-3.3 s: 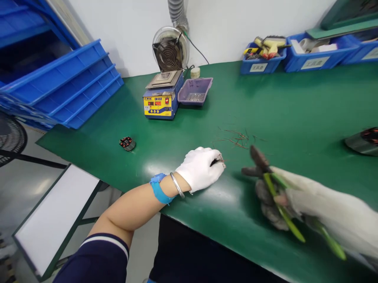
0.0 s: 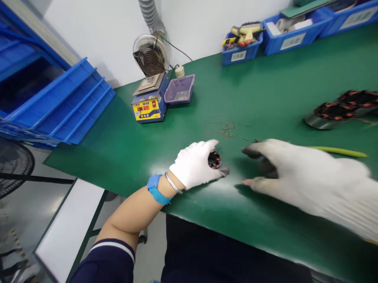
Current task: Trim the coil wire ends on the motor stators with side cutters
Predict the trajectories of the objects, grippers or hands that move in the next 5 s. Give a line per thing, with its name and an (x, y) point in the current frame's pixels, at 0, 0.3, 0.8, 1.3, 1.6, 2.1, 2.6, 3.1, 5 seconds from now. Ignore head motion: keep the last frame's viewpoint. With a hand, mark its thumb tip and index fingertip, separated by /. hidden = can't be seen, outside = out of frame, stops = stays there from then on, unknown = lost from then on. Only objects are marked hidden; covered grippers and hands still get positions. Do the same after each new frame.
copper-wound motor stator: (214, 160) (216, 164) (228, 178) (224, 176) (216, 166) (223, 167) (224, 170) (221, 170) (218, 166)
left hand: (225, 170)/(217, 142) (227, 186)/(216, 134) (228, 177)/(235, 147) (220, 180)/(233, 143) (224, 182)/(218, 131) (229, 180)/(215, 129) (227, 182)/(215, 128) (224, 181)/(213, 129) (229, 181)/(223, 143)
right hand: (242, 173)/(246, 151) (236, 172)/(230, 146) (238, 175)/(251, 177) (236, 161)/(250, 174) (235, 165)/(243, 174) (234, 163)/(222, 143) (230, 161)/(229, 158) (227, 161)/(218, 145) unknown

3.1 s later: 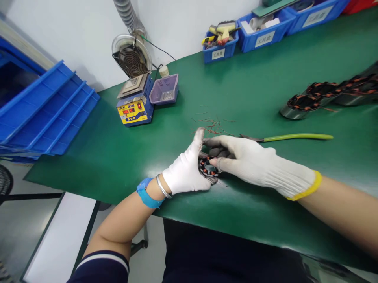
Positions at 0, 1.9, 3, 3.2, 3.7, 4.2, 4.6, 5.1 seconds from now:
copper-wound motor stator: (209, 167) (207, 163) (213, 171) (212, 170) (212, 168) (213, 166) (217, 160) (218, 162)
left hand: (213, 177)/(199, 127) (218, 177)/(210, 140) (218, 172)/(214, 170) (217, 171)/(212, 170) (219, 172)/(215, 162) (206, 148)/(209, 156) (220, 182)/(211, 173) (221, 188)/(218, 169)

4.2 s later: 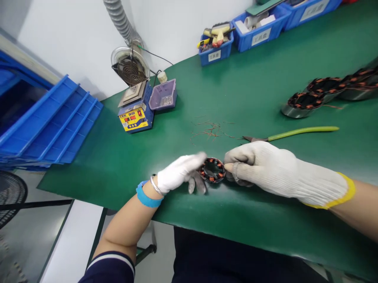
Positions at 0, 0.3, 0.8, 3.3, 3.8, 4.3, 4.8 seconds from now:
green-handled side cutters: (281, 136) (281, 136) (281, 136) hidden (225, 193) (233, 186) (279, 177)
copper-wound motor stator: (213, 171) (215, 166) (216, 168) (195, 158) (199, 159) (199, 161) (198, 165)
left hand: (204, 153)/(209, 160) (219, 188)/(209, 179) (220, 194)/(216, 175) (199, 155)/(201, 158) (202, 158)/(205, 159) (206, 166)/(203, 159) (202, 175)/(195, 165)
right hand: (224, 169)/(238, 178) (220, 161)/(236, 169) (231, 170)/(240, 179) unknown

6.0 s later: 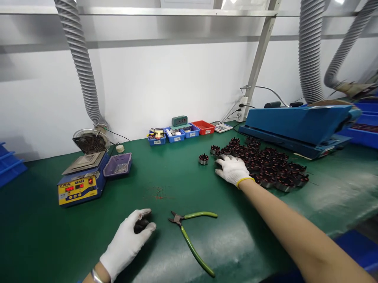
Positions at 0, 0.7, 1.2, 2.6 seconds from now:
copper-wound motor stator: (141, 225) (145, 227) (140, 226) (121, 208)
left hand: (153, 221)/(150, 210) (155, 224)/(154, 213) (151, 222)/(150, 213) (131, 197)/(132, 198)
right hand: (215, 168)/(217, 161) (198, 175)/(195, 163) unknown

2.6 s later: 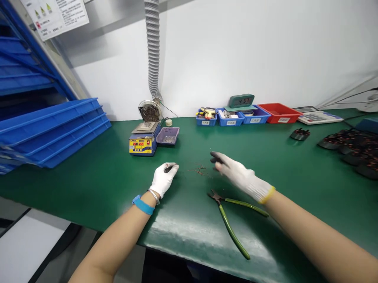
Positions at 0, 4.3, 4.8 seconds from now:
left hand: (177, 163)/(177, 165) (140, 164)/(136, 159) (137, 165)/(135, 160)

